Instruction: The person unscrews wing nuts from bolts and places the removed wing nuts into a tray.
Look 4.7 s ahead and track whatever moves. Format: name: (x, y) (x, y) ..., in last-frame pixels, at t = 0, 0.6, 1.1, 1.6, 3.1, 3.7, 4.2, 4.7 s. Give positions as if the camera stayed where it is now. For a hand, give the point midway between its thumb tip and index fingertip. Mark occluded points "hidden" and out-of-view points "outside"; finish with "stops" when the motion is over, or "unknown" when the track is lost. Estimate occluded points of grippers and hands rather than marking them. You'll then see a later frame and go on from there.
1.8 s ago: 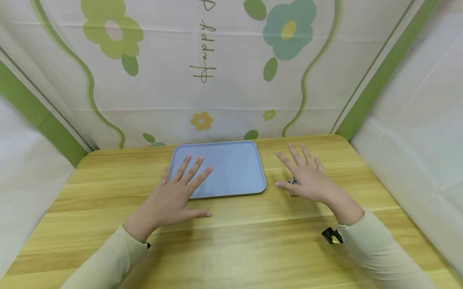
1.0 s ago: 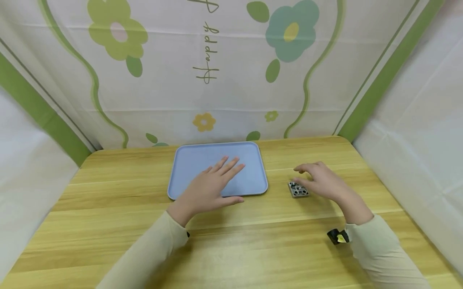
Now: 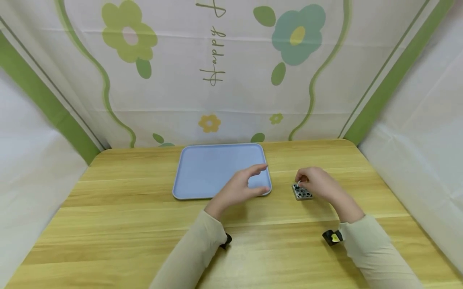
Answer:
square metal plate with bolt: (302, 191) (287, 186) (261, 167) (244, 156) (239, 148) stops
black wing nut: hidden (284, 180) (261, 160) (248, 147) (245, 142) (247, 147) (246, 147) (244, 144)
left hand: (269, 177) (257, 167) (249, 161) (245, 157) (243, 152) (246, 158) (244, 157) (241, 157)
right hand: (299, 185) (288, 179) (265, 158) (254, 146) (250, 137) (248, 144) (247, 144) (244, 143)

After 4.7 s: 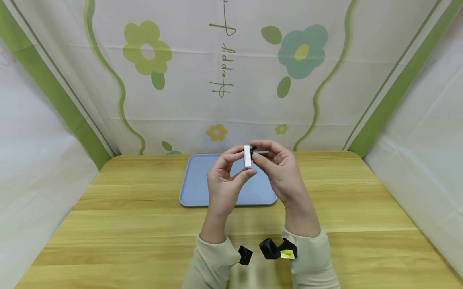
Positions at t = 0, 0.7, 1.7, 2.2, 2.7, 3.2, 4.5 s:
right hand: (252, 151) (257, 148) (258, 151) (257, 150) (260, 149) (264, 148) (255, 152)

